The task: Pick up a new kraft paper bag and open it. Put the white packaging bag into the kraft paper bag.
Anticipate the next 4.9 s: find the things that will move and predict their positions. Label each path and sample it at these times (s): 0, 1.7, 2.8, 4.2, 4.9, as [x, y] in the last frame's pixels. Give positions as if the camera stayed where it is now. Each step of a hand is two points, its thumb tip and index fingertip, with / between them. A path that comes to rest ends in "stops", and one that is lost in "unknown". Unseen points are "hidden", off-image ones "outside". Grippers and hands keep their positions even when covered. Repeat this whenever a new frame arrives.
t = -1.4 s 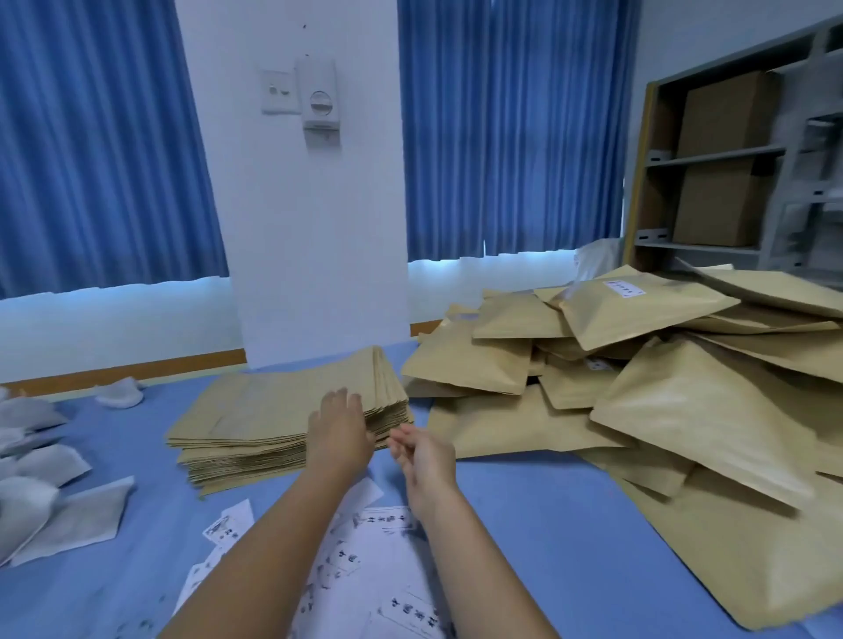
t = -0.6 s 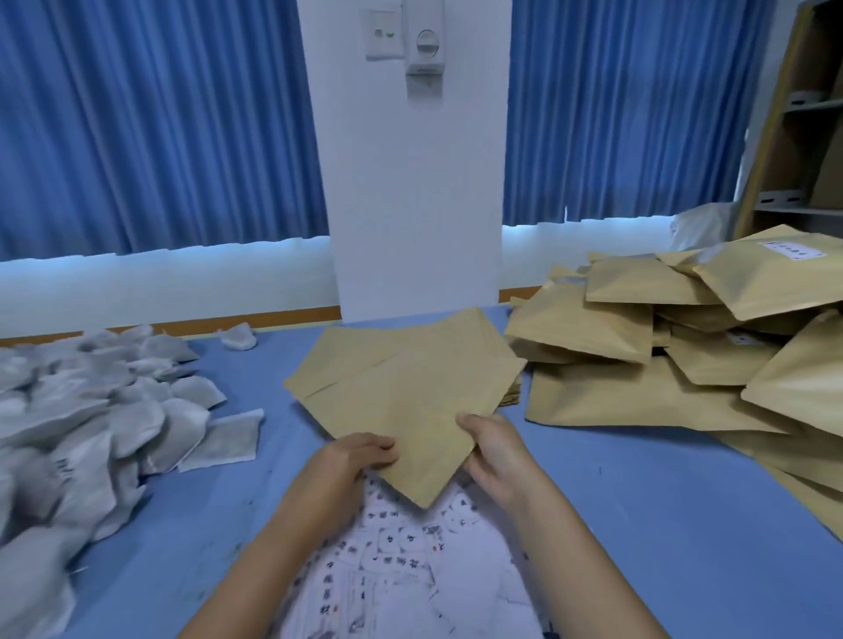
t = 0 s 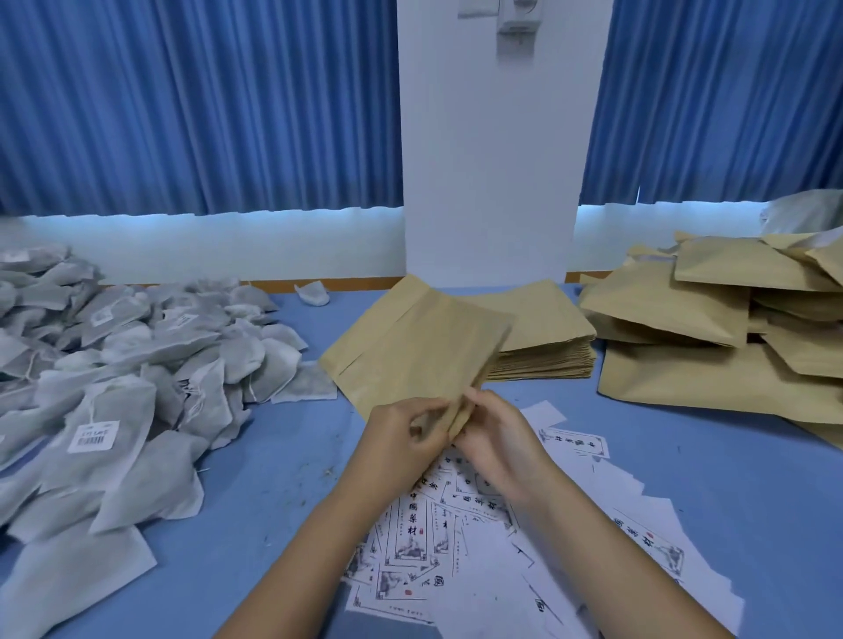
kraft paper bag: [415, 353] [478, 339] [484, 334] [400, 337] [392, 358]
bunch of white sachets: [279, 370] [377, 415] [421, 398] [412, 356] hidden
left hand: [455, 416]/[469, 396] [382, 435]/[367, 397] [442, 365]/[458, 371] [429, 337]/[424, 359] [294, 335]/[302, 322]
right hand: [461, 394]/[438, 385] [475, 373]/[465, 380] [456, 392]/[452, 389] [416, 386]/[408, 376] [419, 393]/[414, 389]

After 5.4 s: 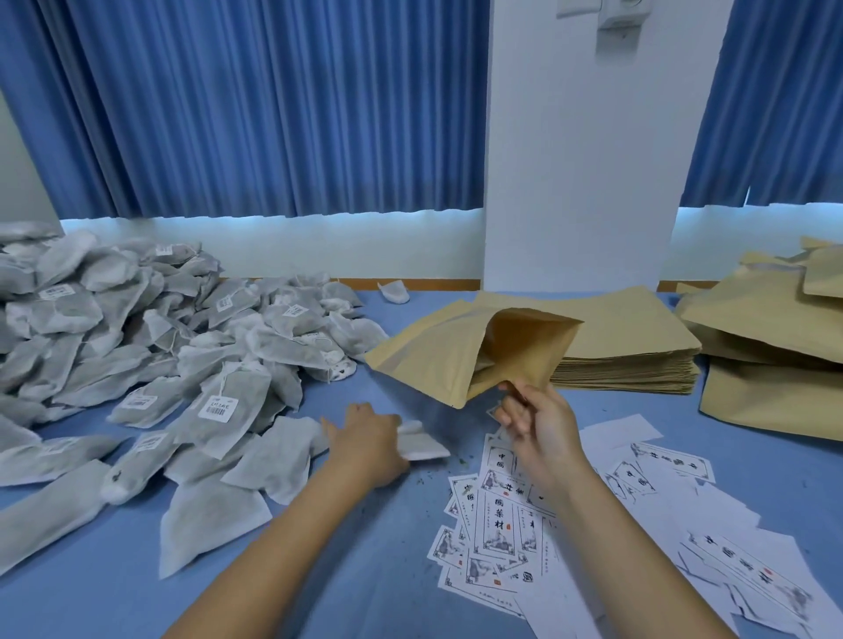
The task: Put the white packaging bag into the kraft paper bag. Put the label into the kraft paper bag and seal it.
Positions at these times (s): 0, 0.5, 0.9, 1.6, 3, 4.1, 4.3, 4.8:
kraft paper bag: [468, 349] [448, 339] [466, 354] [469, 357] [477, 376] [466, 374] [470, 377] [480, 377]
small handful of white sachets: [416, 443] [485, 353] [494, 357] [499, 358] hidden hidden hidden hidden
printed paper label: [499, 455] [499, 455] [515, 449] [543, 440] hidden hidden hidden hidden
left hand: [404, 455]/[392, 434] [467, 360]/[454, 350] [539, 439]/[548, 431] [515, 405]/[511, 425] [542, 436]/[534, 471] [439, 401]/[441, 397] [442, 405]/[446, 403] [457, 408]/[464, 403]
right hand: [513, 383]/[511, 377] [477, 403]/[473, 372] [516, 388]/[515, 389] [522, 399]/[512, 383] [527, 383]/[519, 390] [513, 398]/[519, 398] [518, 402]/[525, 400] [498, 408]/[506, 403]

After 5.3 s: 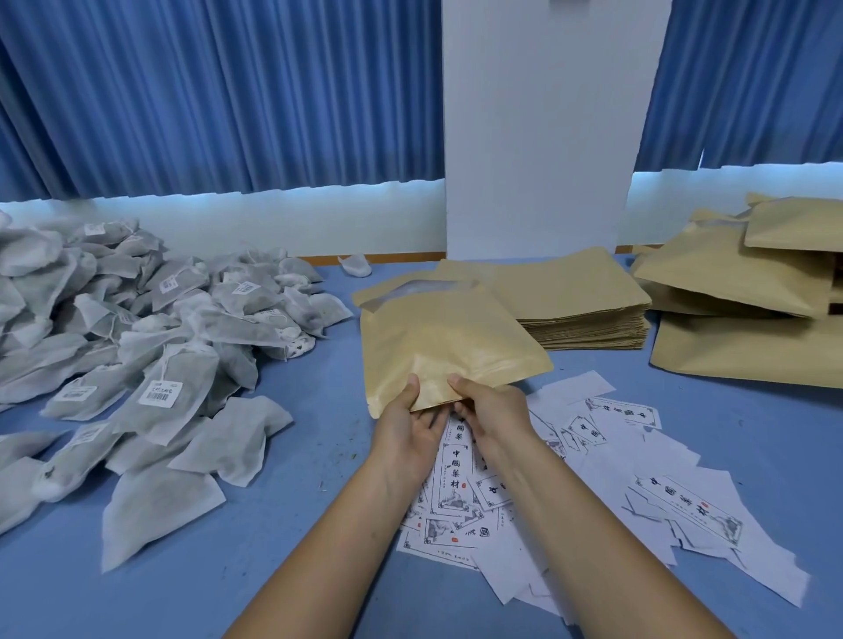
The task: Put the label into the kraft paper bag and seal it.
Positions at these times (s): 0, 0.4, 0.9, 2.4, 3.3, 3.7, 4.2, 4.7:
kraft paper bag: [445, 340] [463, 337] [472, 335] [481, 327] outside hidden hidden hidden
kraft paper bag: [556, 283] [556, 283] [556, 283] [556, 283] [556, 283] [556, 283] [556, 283] [525, 283]
left hand: [423, 375]/[434, 375] [420, 383]/[415, 388] [429, 381]/[428, 389] [445, 395]/[452, 363] outside outside outside [545, 332]/[536, 290]
right hand: [448, 377]/[458, 371] [453, 373]/[463, 375] [437, 382]/[445, 376] [590, 333]/[570, 364] unknown

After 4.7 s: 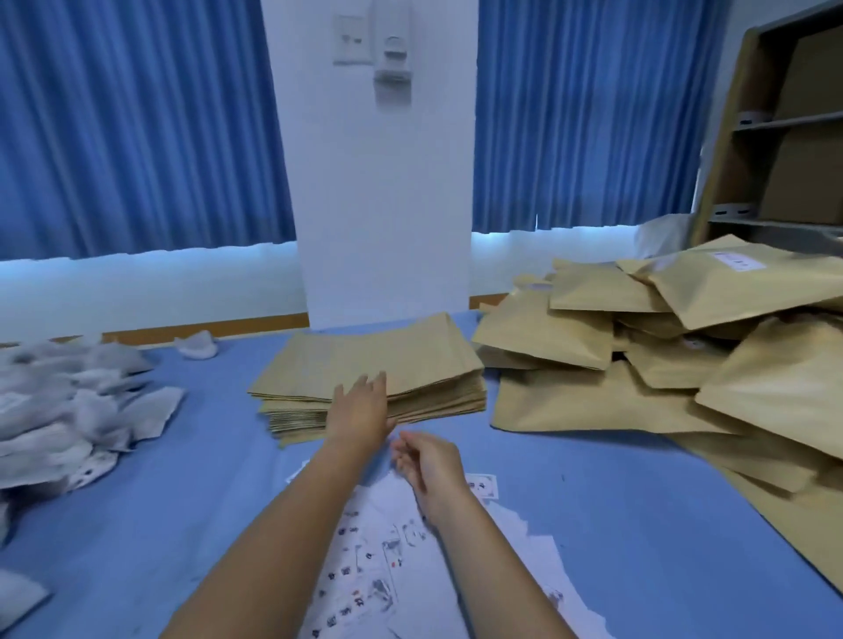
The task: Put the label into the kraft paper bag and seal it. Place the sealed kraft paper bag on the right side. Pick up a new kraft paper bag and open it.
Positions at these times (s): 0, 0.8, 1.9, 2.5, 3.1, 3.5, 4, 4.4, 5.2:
kraft paper bag: [369, 360] [333, 429] [265, 433] [260, 428] [230, 394] [306, 438] [277, 446] [238, 457] [284, 437]
left hand: [391, 409]/[379, 366] [273, 479]/[305, 459] [293, 514]/[312, 491] [280, 496]/[280, 501] [267, 513]/[305, 470] [203, 500]/[197, 437] [79, 632]/[50, 597] [91, 567]/[65, 522] outside
right hand: [402, 440]/[396, 438] [394, 425]/[376, 421] [282, 516]/[267, 507] [293, 500]/[274, 489] [318, 482]/[307, 491] [386, 480]/[379, 477] [335, 475]/[335, 480] [288, 493]/[282, 502] [319, 481]/[314, 489]

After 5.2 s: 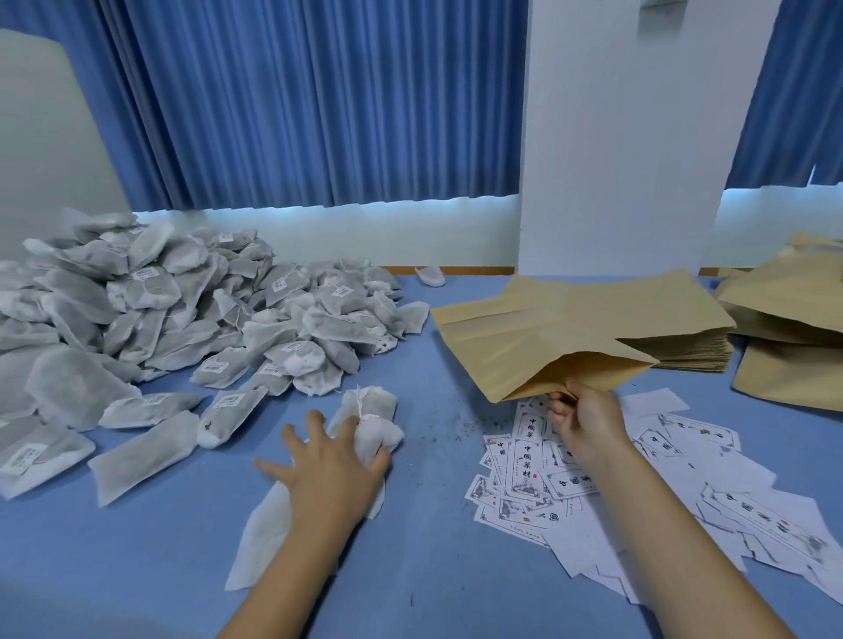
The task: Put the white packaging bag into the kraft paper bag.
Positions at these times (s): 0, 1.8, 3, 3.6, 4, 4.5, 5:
kraft paper bag: [537, 343] [459, 353] [479, 362] [494, 348] [493, 350] [469, 343] [496, 347]
bunch of white sachets: [336, 461] [482, 390] [491, 368] [509, 350] [509, 350] hidden hidden
white sachet: [337, 327] [337, 327] [373, 351] [384, 361] [391, 324] [456, 334] [518, 344]
left hand: [381, 444]/[356, 425] [488, 366]/[470, 367] [380, 373]/[355, 335] [405, 373]/[393, 360] [399, 338]/[403, 309] [496, 339]/[491, 330] [554, 450]/[561, 445]
right hand: [561, 384]/[563, 386] [477, 418]/[471, 387] [504, 384]/[504, 375] [515, 362]/[516, 355] [516, 370]/[518, 358] [489, 398]/[491, 364] [543, 367]/[539, 369]

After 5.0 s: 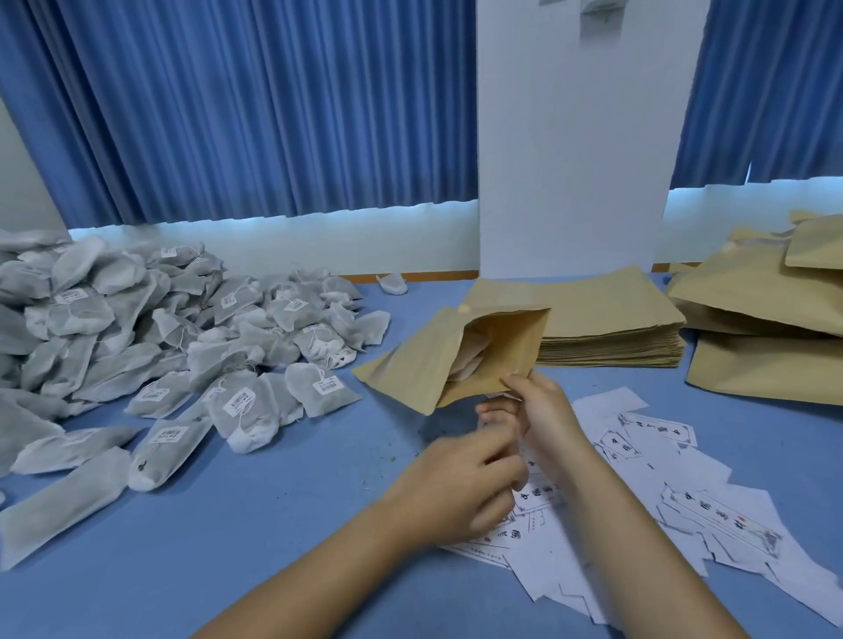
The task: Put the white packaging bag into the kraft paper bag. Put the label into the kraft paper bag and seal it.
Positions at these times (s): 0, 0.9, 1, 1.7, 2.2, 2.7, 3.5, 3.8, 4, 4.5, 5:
kraft paper bag: [450, 357] [450, 369] [448, 369] [432, 371] [436, 394] [468, 325] [499, 355] [498, 356] [497, 356] [509, 359] [529, 359]
printed paper label: hidden [475, 437] [515, 424] hidden hidden hidden hidden hidden hidden hidden hidden
left hand: [510, 465]/[517, 458] [429, 497]/[451, 460] [458, 509]/[490, 472] [488, 409]/[506, 379] [519, 469]/[518, 452] [528, 405]/[489, 404] [479, 389]/[473, 391] [483, 391]/[473, 390] [484, 390]/[474, 388] [478, 388]/[472, 393] [495, 399]/[491, 414]
right hand: [499, 375]/[495, 378] [514, 382]/[503, 383] [511, 386]/[500, 388] [493, 409]/[483, 405] [500, 395]/[498, 409] [546, 333]/[518, 324] [559, 387]/[559, 395] [530, 391]/[541, 397] [526, 388]/[536, 388] [513, 397]/[524, 389] [493, 408]/[502, 406]

